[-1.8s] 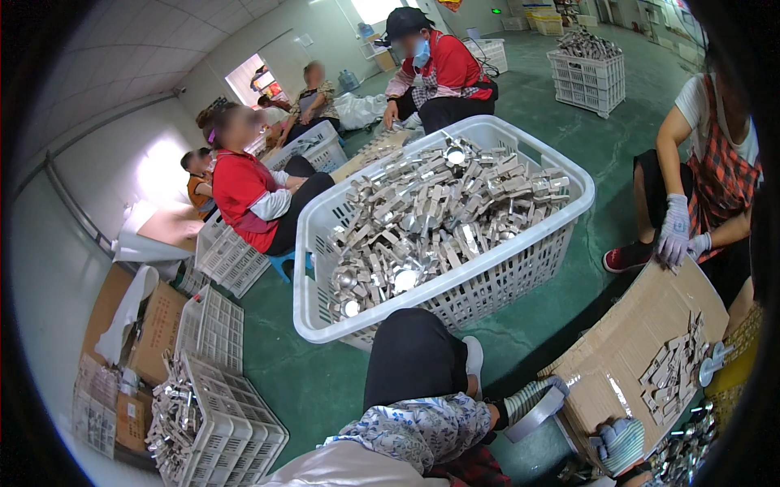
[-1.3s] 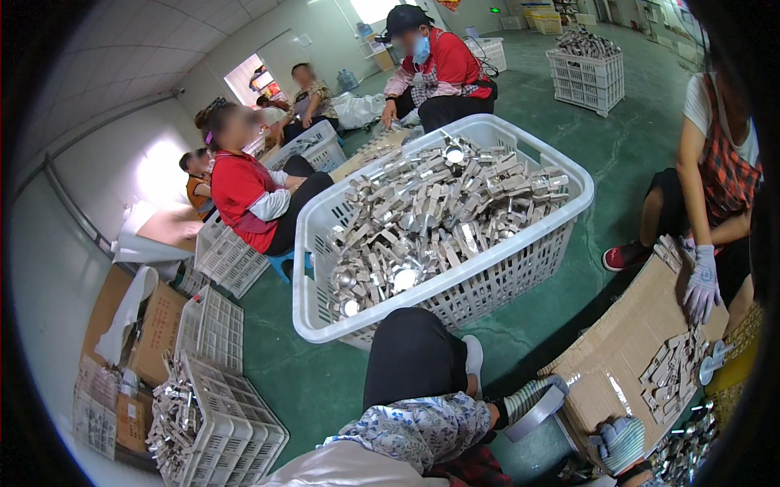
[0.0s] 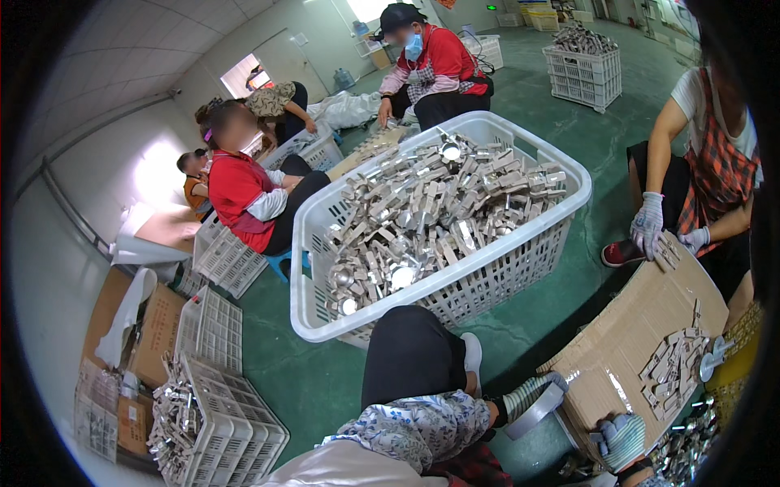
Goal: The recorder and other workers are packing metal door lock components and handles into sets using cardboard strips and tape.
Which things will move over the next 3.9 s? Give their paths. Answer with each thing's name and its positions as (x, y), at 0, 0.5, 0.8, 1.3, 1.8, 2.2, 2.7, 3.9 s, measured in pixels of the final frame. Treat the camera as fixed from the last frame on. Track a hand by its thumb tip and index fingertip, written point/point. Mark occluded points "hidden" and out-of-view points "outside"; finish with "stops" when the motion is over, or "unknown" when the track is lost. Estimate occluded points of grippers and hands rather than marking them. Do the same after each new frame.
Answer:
roll of clear tape: (535, 412) (536, 411) (535, 411) (515, 411) (528, 402) (542, 404) (539, 403) (526, 394)
left hand: (556, 377)/(563, 388) (556, 375)/(564, 386) (557, 376)/(563, 387) (547, 398)/(546, 396) (546, 410)/(546, 408) (560, 398)/(556, 405) (559, 405)/(556, 408) (548, 382)/(546, 386)

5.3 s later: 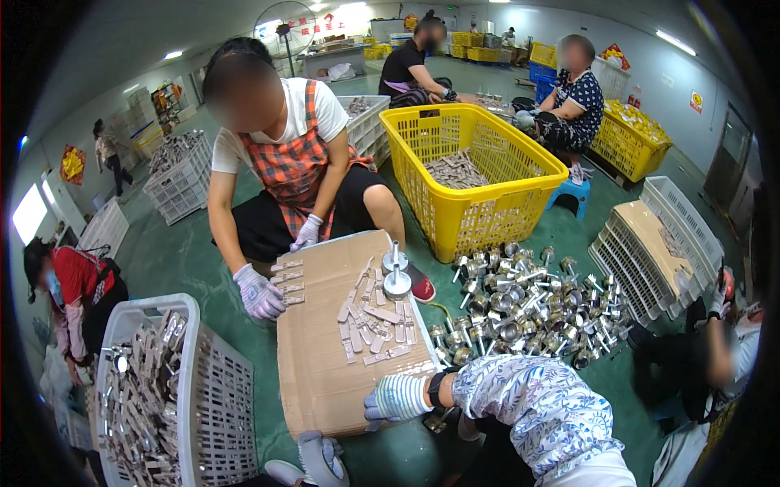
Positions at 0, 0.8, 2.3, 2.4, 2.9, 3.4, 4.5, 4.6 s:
left hand: (332, 441)/(334, 448) (332, 443)/(335, 450) (318, 435)/(321, 439) (324, 439)/(326, 443) (318, 431)/(323, 443) (320, 444)/(321, 440) (333, 432)/(333, 430) (311, 424)/(322, 428)
right hand: (386, 416)/(378, 413) (382, 418)/(375, 411) (381, 422)/(372, 412) (383, 421)/(375, 413) (384, 418)/(378, 410) (373, 424)/(365, 413) (372, 413)/(369, 402) (369, 414)/(364, 403)

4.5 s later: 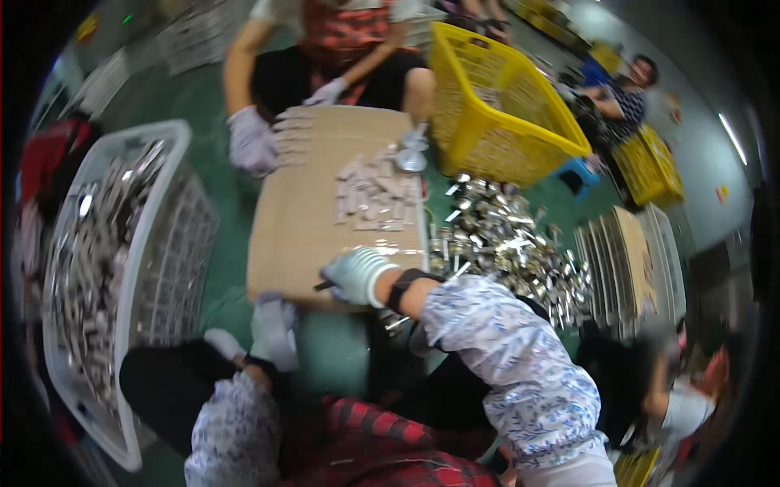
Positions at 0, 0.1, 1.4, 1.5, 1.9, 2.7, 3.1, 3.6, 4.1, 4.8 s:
small flat metal blade: (324, 286) (319, 290) (357, 231) (362, 231) (367, 228) (369, 235) (371, 241) hidden hidden hidden
left hand: (286, 306)/(286, 305) (263, 294)/(273, 300) (262, 295)/(275, 298) (260, 298)/(271, 300) (260, 294)/(270, 300) (261, 292)/(271, 302) (261, 294)/(273, 301) (268, 293)/(273, 298) (291, 338)/(286, 333) (297, 338)/(291, 334)
right hand: (336, 290)/(335, 278) (333, 291)/(329, 278) (374, 237)/(373, 222) (370, 239)/(374, 227) (380, 235)/(382, 225) (383, 239)/(387, 237) (373, 245)/(385, 243) (382, 247)/(384, 240) unknown

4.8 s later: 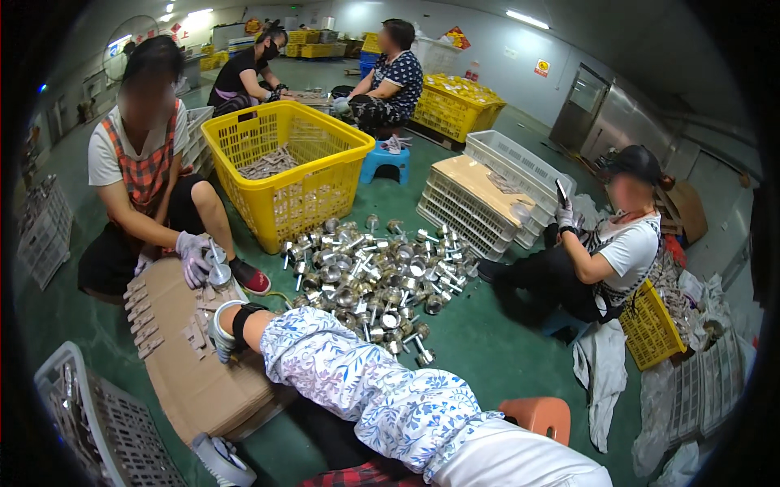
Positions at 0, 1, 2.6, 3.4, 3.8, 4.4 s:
roll of clear tape: (224, 463) (237, 461) (239, 455) (240, 452) (235, 461) (237, 458)
left hand: (236, 452)/(230, 452) (213, 439)/(213, 434) (210, 435)/(215, 431) (210, 430)/(220, 427) (207, 436)/(215, 435) (206, 437)/(214, 433)

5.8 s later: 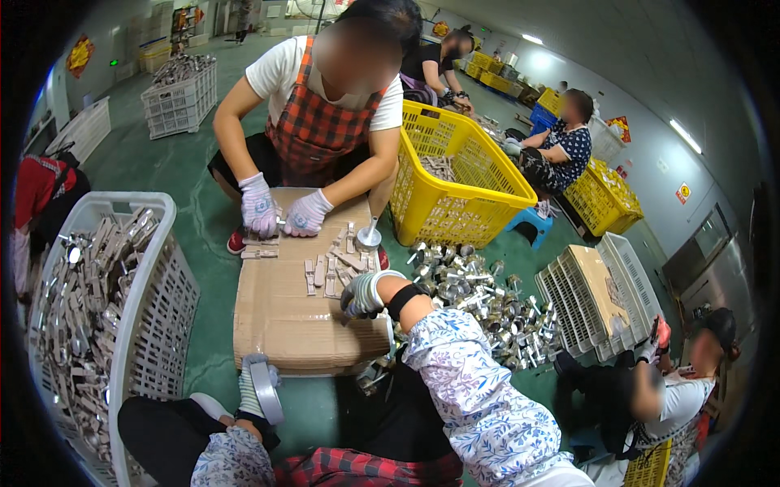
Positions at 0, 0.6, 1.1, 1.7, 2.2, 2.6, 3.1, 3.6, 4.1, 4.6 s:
roll of clear tape: (266, 392) (261, 396) (268, 391) (270, 387) (276, 384) (272, 385) (250, 375) (252, 392) stops
small flat metal blade: (345, 319) (341, 318) (338, 317) (308, 332) (311, 325) (316, 327) stops
left hand: (253, 356)/(261, 359) (248, 360)/(257, 363) (255, 355)/(263, 359) (254, 352)/(264, 356) (256, 345)/(267, 351) (265, 353)/(269, 359) (270, 358)/(259, 337) (269, 375)/(270, 370) (272, 377)/(268, 367) (265, 366)/(270, 367)
right hand: (353, 313)/(354, 312) (355, 325)/(357, 316) (358, 325)/(351, 312) (318, 338)/(320, 326) (319, 331)/(327, 322) (320, 331)/(328, 325) stops

